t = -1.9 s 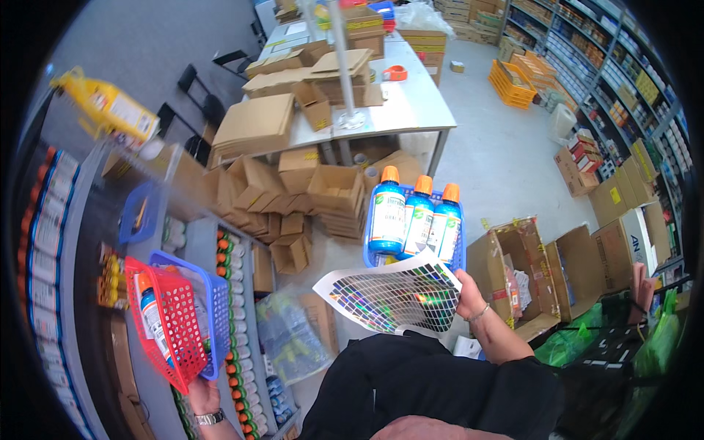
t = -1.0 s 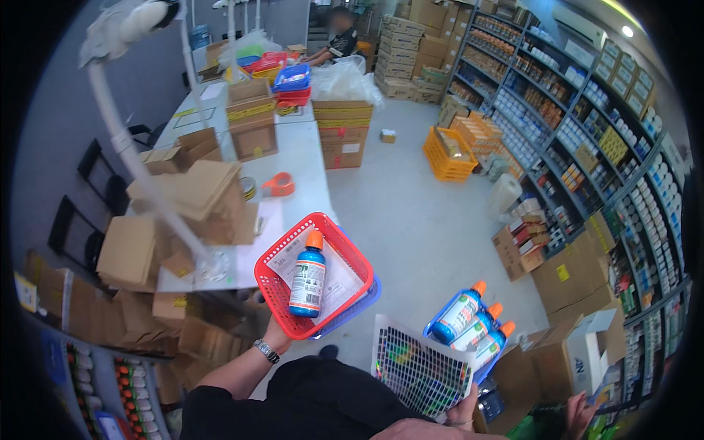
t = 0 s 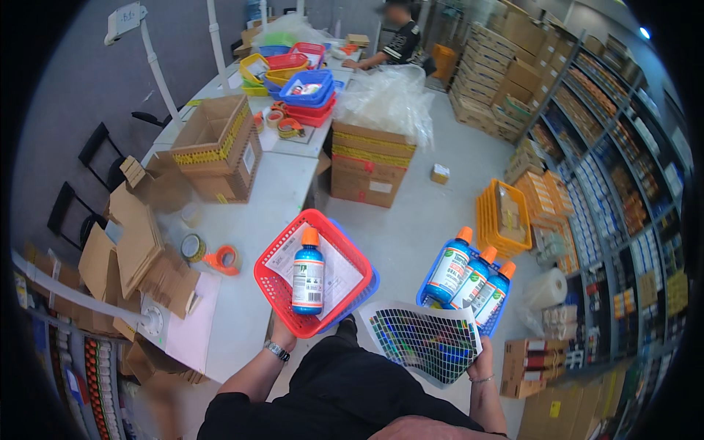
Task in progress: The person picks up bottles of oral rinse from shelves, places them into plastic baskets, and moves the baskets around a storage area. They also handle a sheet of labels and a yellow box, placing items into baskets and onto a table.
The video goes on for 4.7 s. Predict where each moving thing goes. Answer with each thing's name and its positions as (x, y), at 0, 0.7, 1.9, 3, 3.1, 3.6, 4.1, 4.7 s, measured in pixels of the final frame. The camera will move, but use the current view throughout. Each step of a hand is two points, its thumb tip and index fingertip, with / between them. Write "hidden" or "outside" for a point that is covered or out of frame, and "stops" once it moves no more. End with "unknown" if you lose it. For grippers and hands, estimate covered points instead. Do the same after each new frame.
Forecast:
stacked red and blue baskets with a bottle: (315, 273) (269, 195) (267, 178) (267, 178) (267, 178) (267, 178) (267, 178) hidden
blue basket with three bottles: (464, 287) (314, 118) (280, 129) (280, 129) (280, 129) hidden hidden hidden
holographic label sheets: (425, 341) (351, 196) (339, 203) outside outside outside (117, 429) (92, 412)
left hand: (294, 301)/(299, 292) (269, 236)/(265, 234) (360, 293)/(352, 301) outside outside outside (105, 423)/(102, 422) (88, 402)/(89, 406)
right hand: (475, 336)/(463, 332) (364, 159)/(361, 163) (326, 190)/(331, 195) outside outside outside (113, 416)/(114, 415) (90, 399)/(90, 397)

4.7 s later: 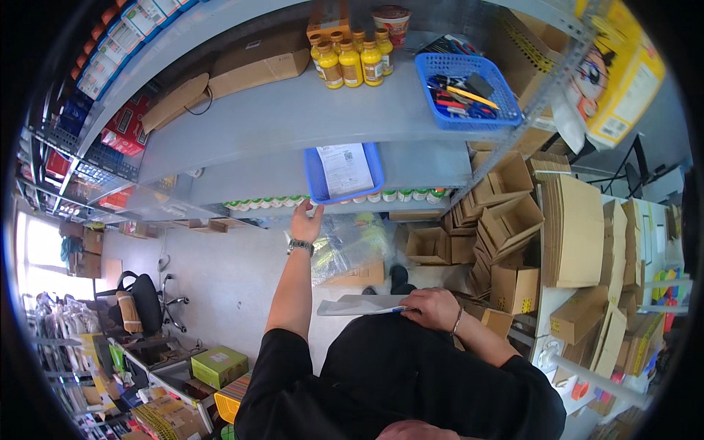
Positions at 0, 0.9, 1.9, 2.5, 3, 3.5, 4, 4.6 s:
holographic label sheets: (363, 305) (349, 257) (287, 242) (311, 252) (353, 238) (438, 232) (456, 225) (313, 297)
blue basket with shipping label: (344, 170) (312, 201) (240, 109) stops
blue oral rinse bottle: hidden hidden hidden outside outside outside outside (193, 204)
left hand: (322, 208)/(308, 200) (259, 217)/(262, 213) (268, 231)/(266, 211) (308, 226)/(306, 220) (397, 187)/(403, 139) unknown
right hand: (407, 313)/(406, 305) (387, 249)/(383, 243) (308, 242)/(310, 230) (322, 233)/(325, 213) (407, 208)/(410, 199) (482, 234)/(484, 232) (503, 226)/(506, 222) (339, 236)/(337, 227)

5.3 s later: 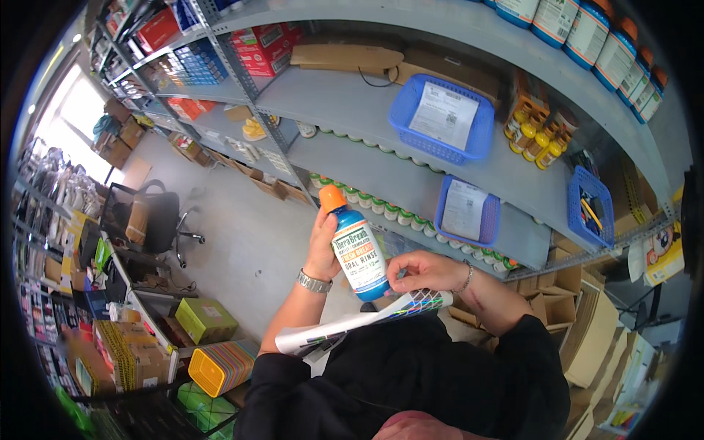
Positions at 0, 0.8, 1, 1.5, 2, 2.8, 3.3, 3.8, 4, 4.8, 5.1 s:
holographic label sheets: (363, 321) (371, 295) (389, 293) (451, 303) (506, 286) (460, 252) (455, 258) (427, 304) (424, 301) (493, 318) (514, 331)
blue oral rinse bottle: (355, 247) (377, 234) (392, 232) (431, 222) (416, 120) (455, 136) stops
blue basket with shipping label: (468, 211) (468, 211) (468, 211) (468, 211) (468, 211) (459, 224) (463, 223) (405, 197) (438, 130) (453, 102) (453, 102)
left hand: (322, 212)/(342, 198) (362, 201)/(381, 177) (381, 200)/(397, 175) (418, 173)/(434, 149) (424, 81)/(423, 87) (406, 214)/(401, 200) (413, 228)/(403, 211) (343, 189)/(349, 165) (367, 115)/(373, 101) (481, 242)/(487, 226) (531, 224)/(527, 211)
right hand: (396, 288)/(392, 288) (405, 260)/(408, 261) (421, 262)/(423, 260) (485, 259)/(485, 252) (531, 273)/(531, 268) (483, 231)/(488, 231) (492, 240)/(493, 241) (470, 273)/(462, 263) (464, 281)/(461, 271) (518, 308)/(521, 303) (533, 338)/(533, 333)

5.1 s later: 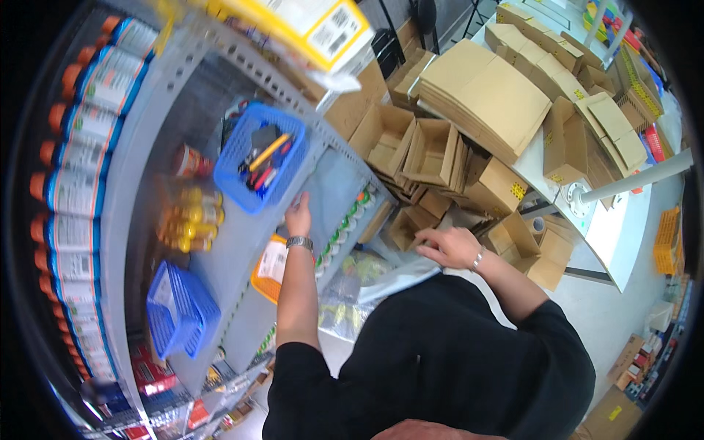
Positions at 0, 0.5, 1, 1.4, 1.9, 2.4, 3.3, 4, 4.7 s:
holographic label sheets: (399, 279) (449, 256) (386, 282) (362, 319) (371, 325) (353, 278) (329, 339) (310, 427) (313, 394)
green oral rinse bottle: hidden hidden (297, 292) (151, 330) (175, 298) (166, 307) stops
yellow basket with shipping label: (272, 267) (272, 267) (272, 267) (272, 267) (272, 267) (288, 275) (262, 346) (236, 409) (185, 364)
left hand: (306, 194)/(296, 191) (298, 167)/(287, 169) (273, 315)/(257, 297) (144, 356)/(141, 350) (147, 298)/(150, 299) (144, 318)/(135, 312) (292, 379)/(261, 362) (293, 438)/(267, 437) (198, 396)/(188, 390)
right hand: (421, 250)/(422, 237) (475, 235)/(477, 225) (392, 250)/(389, 239) (367, 290)/(363, 280) (366, 294)/(363, 280) (314, 250)/(321, 237) (310, 306)/(298, 293) (286, 390)/(264, 365) (306, 365)/(290, 343)

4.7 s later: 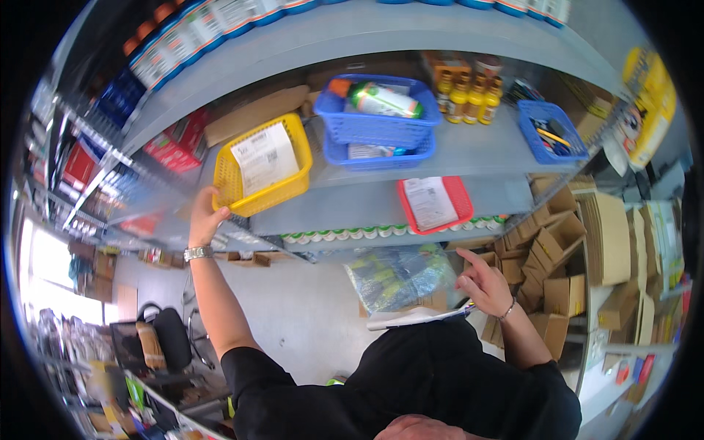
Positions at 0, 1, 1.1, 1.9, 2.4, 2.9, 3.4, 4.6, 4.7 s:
holographic label sheets: (418, 318) (532, 295) (540, 294) (545, 279) (529, 284) (530, 290) (495, 295) (354, 306) (351, 307)
yellow basket with shipping label: (263, 164) (282, 157) stops
green oral rinse bottle: hidden hidden hidden (521, 214) (531, 277) (535, 286) (526, 280) (385, 244) (379, 243)
green oral rinse bottle: hidden hidden hidden (534, 148) (515, 144) (515, 146) (548, 214) (306, 124) (306, 124)
left hand: (226, 208)/(216, 192) (509, 174)/(503, 160) (510, 160)/(501, 151) (518, 209)/(519, 196) (494, 148)/(490, 140) (497, 146)/(488, 138) (485, 241)/(469, 213) (325, 182)/(313, 156) (346, 221)/(337, 185)
right hand: (460, 282)/(461, 251) (543, 288)/(542, 277) (550, 292)/(549, 281) (542, 266)/(545, 246) (532, 290)/(532, 273) (534, 299)/(538, 282) (516, 301)/(521, 273) (374, 278)/(370, 250) (371, 274)/(366, 246)

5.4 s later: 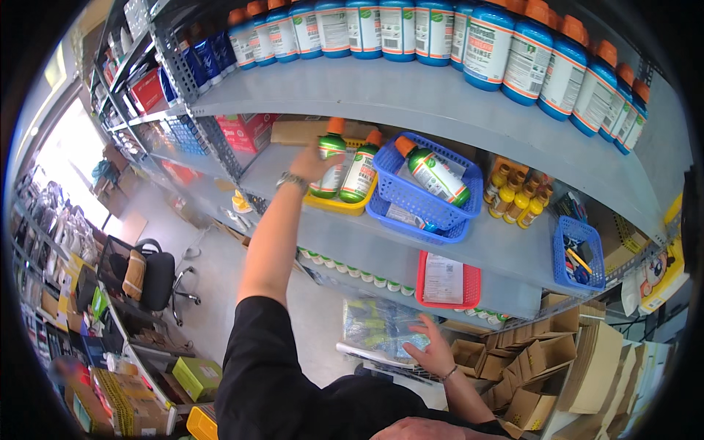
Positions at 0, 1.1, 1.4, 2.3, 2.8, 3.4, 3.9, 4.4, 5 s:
holographic label sheets: (380, 357) (218, 383) (188, 344) (139, 350) (134, 353) (138, 357) (137, 359) (135, 358) (155, 355)
yellow and white sachets: hidden hidden hidden hidden hidden hidden (110, 388) (85, 365) (136, 370)
left hand: (338, 156)/(317, 138) (203, 383)/(193, 375) (188, 348)/(187, 345) (142, 357)/(144, 358) (136, 352)/(137, 353) (140, 353)/(141, 355) (138, 355)/(140, 357) (138, 357)/(138, 359) (156, 348)/(160, 351)
right hand: (405, 348)/(423, 315) (212, 356)/(199, 343) (170, 332)/(159, 323) (96, 349)/(93, 353) (126, 391)/(128, 392) (130, 394)/(133, 395) (103, 382)/(104, 383) (83, 356)/(85, 355) (129, 372)/(130, 370)

